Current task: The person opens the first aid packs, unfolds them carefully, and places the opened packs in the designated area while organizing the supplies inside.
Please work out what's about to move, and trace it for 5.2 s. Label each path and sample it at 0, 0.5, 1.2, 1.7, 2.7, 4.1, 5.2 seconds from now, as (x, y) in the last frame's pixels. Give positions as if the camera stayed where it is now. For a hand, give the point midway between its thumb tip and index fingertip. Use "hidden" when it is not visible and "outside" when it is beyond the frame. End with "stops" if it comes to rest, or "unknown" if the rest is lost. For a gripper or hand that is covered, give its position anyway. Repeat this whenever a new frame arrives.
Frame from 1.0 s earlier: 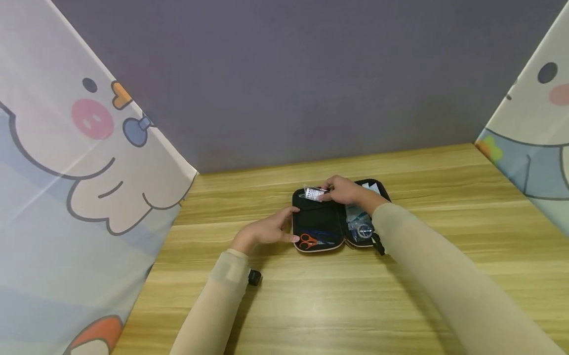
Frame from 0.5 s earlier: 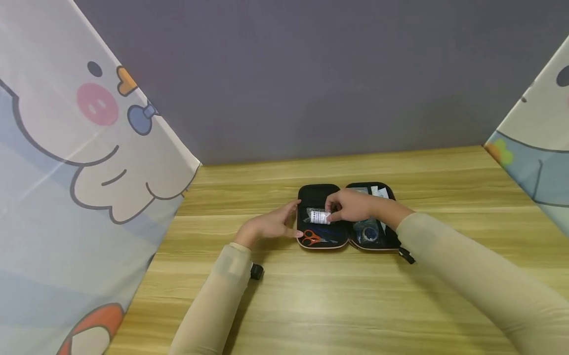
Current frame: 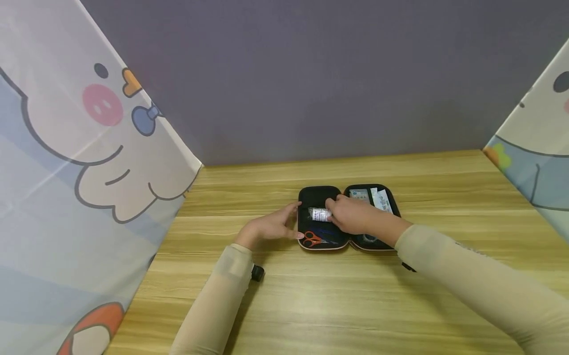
small white wrapped bandage roll: (320, 214) (318, 208) (317, 206) (317, 204) (316, 203) (321, 194) (321, 195)
right hand: (331, 220) (326, 212) (327, 208) (327, 208) (324, 213) (329, 203) (361, 195)

